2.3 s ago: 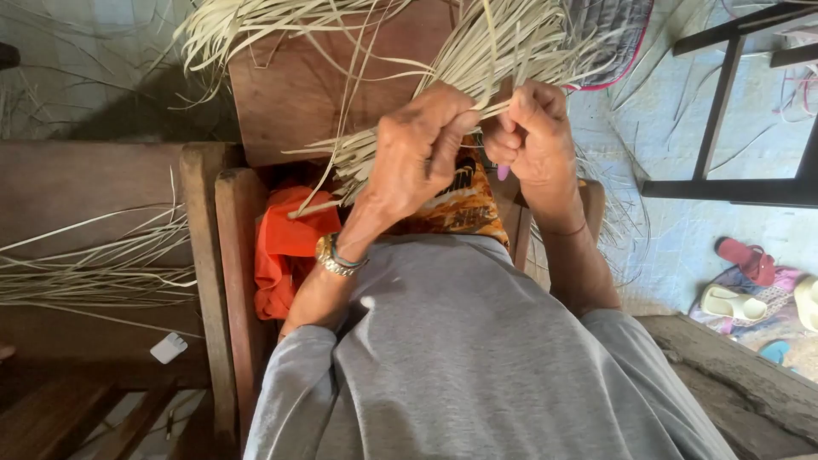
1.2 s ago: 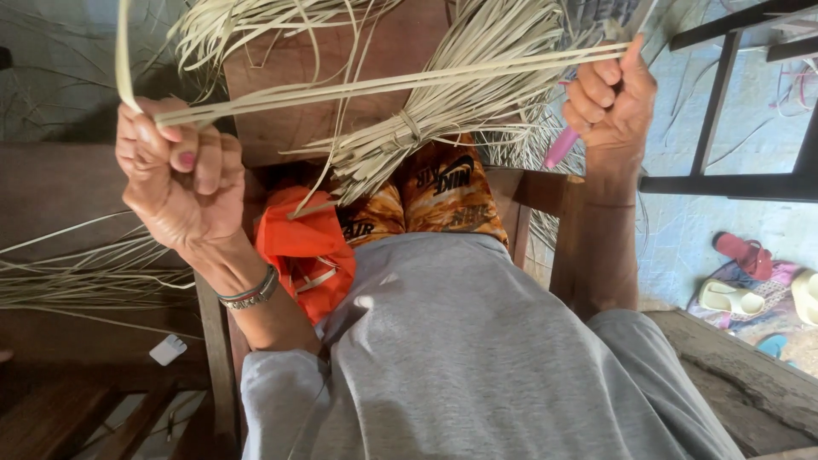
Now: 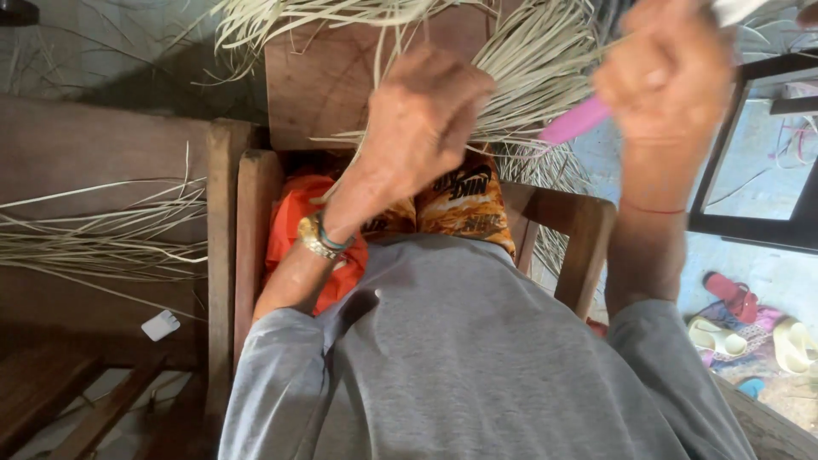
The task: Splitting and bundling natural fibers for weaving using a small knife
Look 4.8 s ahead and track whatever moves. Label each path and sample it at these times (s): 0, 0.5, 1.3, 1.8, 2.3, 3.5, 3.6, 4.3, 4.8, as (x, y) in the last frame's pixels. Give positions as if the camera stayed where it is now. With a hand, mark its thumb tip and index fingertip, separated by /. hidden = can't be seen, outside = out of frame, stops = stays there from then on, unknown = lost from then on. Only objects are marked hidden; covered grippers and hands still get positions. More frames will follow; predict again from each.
small knife with purple handle: (658, 64) (547, 38) (413, 8) (276, 60) (235, 81) (236, 127) (333, 129) (437, 168) (463, 171)
left hand: (452, 101)/(484, 95) (177, 12)/(171, 22) (213, 44)/(223, 51) (206, 34)/(207, 30) (201, 56)/(193, 59) (162, 92)/(164, 94) (199, 114)/(202, 116) (310, 243)/(311, 238) (316, 246)/(312, 244)

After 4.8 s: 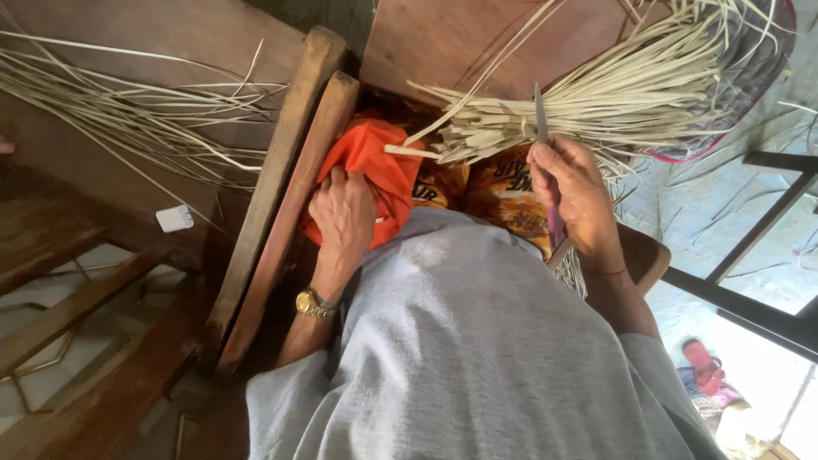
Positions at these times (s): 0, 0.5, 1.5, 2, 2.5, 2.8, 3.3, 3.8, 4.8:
small knife with purple handle: (547, 166) (526, 185) (509, 187) (511, 185) (511, 183) (510, 184) (511, 180) (510, 182) (587, 171)
long pale fiber strip: hidden hidden hidden hidden hidden hidden hidden outside (602, 40)
left hand: (358, 190)/(355, 186) outside unknown
right hand: (535, 146)/(526, 158) (501, 181)/(505, 189) (492, 188)/(502, 177) (493, 181)/(503, 179) (493, 178)/(501, 183) (492, 177)/(503, 183) (493, 176)/(505, 185) (493, 178)/(507, 186) (567, 151)/(554, 153)

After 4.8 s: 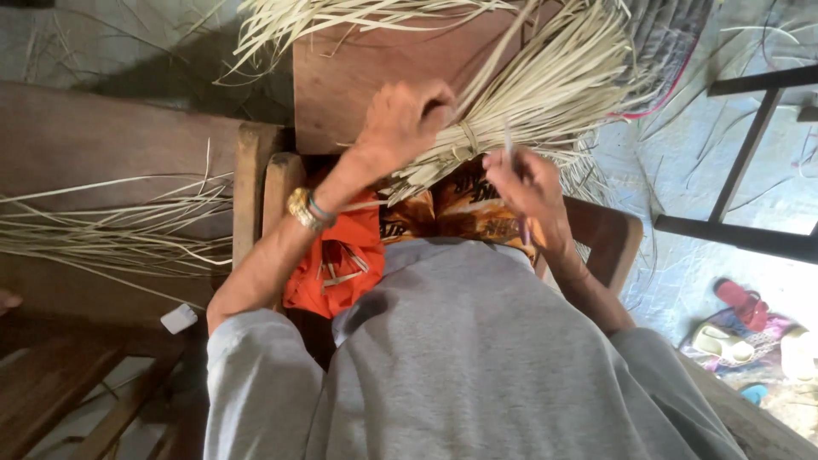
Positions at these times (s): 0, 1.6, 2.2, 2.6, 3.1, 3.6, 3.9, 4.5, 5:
small knife with purple handle: (516, 181) (806, 168) (544, 170) (518, 157) (535, 157) (533, 192) (564, 182) (660, 176) (637, 193)
long pale fiber strip: (492, 61) (567, 105) (544, 110) (588, 126) (597, 130) (561, 144) (532, 174) (536, 165) (564, 141)
left hand: (441, 113)/(449, 116) (452, 152)/(460, 153) (487, 149)/(491, 151) (504, 162)/(507, 163) (517, 162)/(518, 180) (530, 191)/(514, 207) (493, 191)/(489, 208) (396, 170)/(390, 181) (469, 130)/(455, 79)
right hand: (491, 170)/(483, 173) (793, 154)/outside (534, 171)/(529, 181) (513, 163)/(530, 165) (526, 162)/(541, 176) (532, 184)/(537, 213) (576, 172)/(567, 210) (700, 159)/(663, 200) (650, 154)/(634, 199)

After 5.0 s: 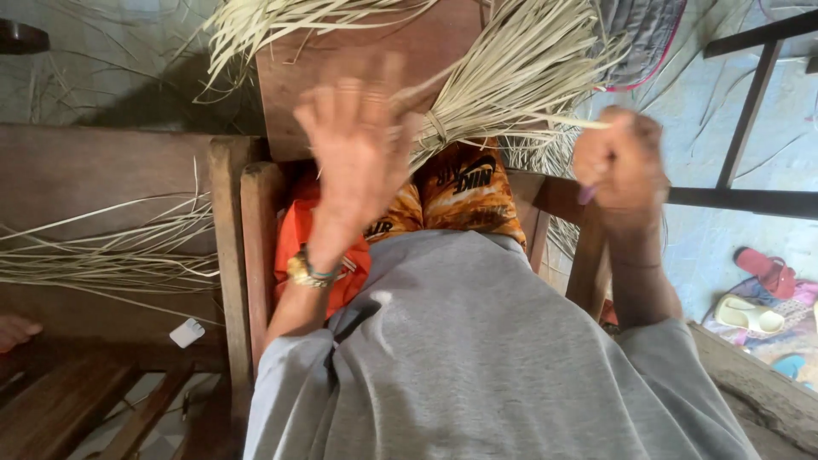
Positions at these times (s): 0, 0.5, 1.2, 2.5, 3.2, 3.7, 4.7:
small knife with purple handle: (603, 160) (535, 139) (563, 112) (563, 120) (527, 127) (531, 150) (517, 154)
long pale fiber strip: (524, 115) (497, 103) (476, 97) (465, 116) (532, 68) (462, 135) (481, 127)
left hand: (425, 115)/(401, 64) (529, 144)/(527, 152) (422, 105)/(433, 116) (499, 120)/(498, 129) (500, 95)/(502, 105) (447, 43)/(462, 29) (475, 101)/(476, 109)
right hand: (612, 117)/(601, 166) (526, 127)/(533, 172) (589, 90)/(560, 129) (580, 99)/(561, 141) (500, 121)/(493, 121) (506, 137)/(506, 153) (490, 140)/(497, 158)

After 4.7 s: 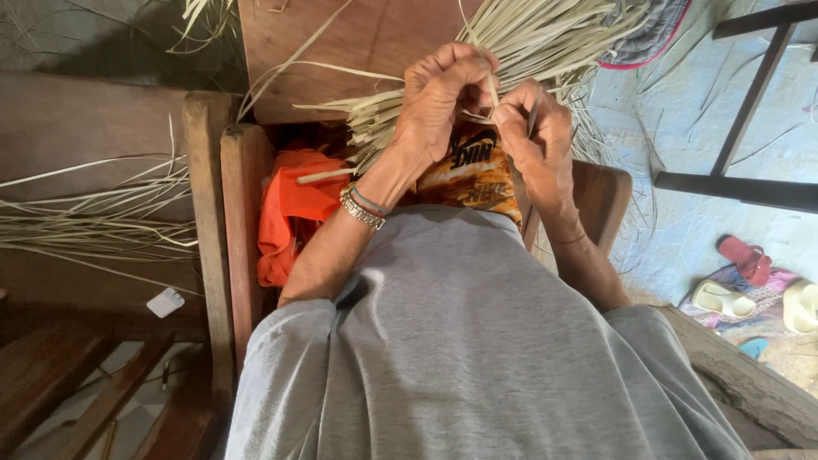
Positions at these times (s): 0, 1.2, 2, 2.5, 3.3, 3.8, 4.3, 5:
small knife with purple handle: (530, 128) (535, 128) (533, 131) (529, 137) (546, 96) (559, 86) (552, 81) (549, 77)
long pale fiber strip: (493, 96) (491, 99) (488, 91) (486, 89) (473, 22) (486, 37) (493, 46) (493, 55)
left hand: (488, 66)/(489, 75) (486, 57)/(482, 76) (479, 46)/(481, 54) (472, 28)/(480, 34) (497, 38)/(493, 36) (513, 66)/(514, 58) (516, 78)/(517, 72) (499, 90)/(500, 88)
right hand: (502, 110)/(509, 131) (501, 119)/(508, 141) (496, 122)/(507, 145) (493, 129)/(504, 153) (508, 81)/(497, 79) (501, 79)/(492, 82) (515, 64)/(506, 73) (525, 59)/(518, 74)

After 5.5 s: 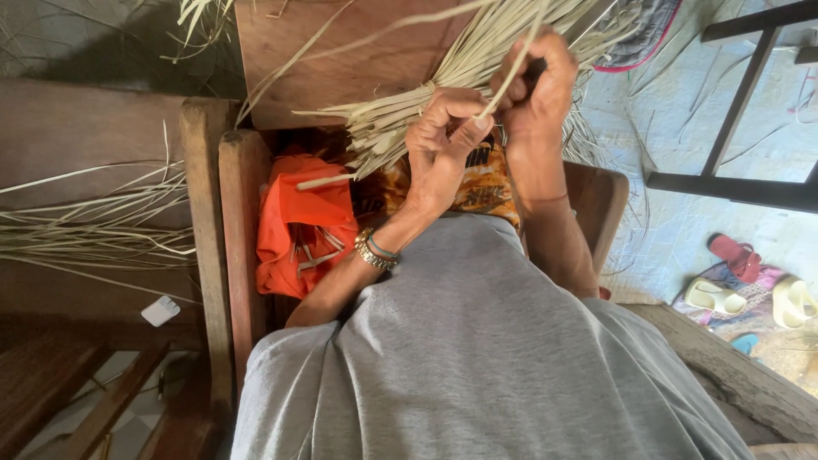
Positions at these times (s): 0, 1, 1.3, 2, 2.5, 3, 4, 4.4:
small knife with purple handle: (547, 61) (586, 86) (533, 105) (574, 110) (661, 118) (574, 99) (696, 119) hidden
long pale fiber strip: (511, 74) (468, 69) (485, 74) (504, 101) (491, 60) (456, 56) (516, 46) (321, 87)
left hand: (486, 117)/(486, 114) (513, 110)/(521, 114) (494, 87)/(507, 91) (436, 105)/(468, 108) (309, 61)/(323, 52) (573, 102)/(554, 99) (316, 0)/outside (186, 20)/outside
right hand: (529, 41)/(527, 56) (585, 81)/(569, 113) (533, 95)/(522, 123) (594, 96)/(570, 126) (703, 84)/(658, 111) (580, 93)/(569, 120) (743, 94)/(700, 129) unknown

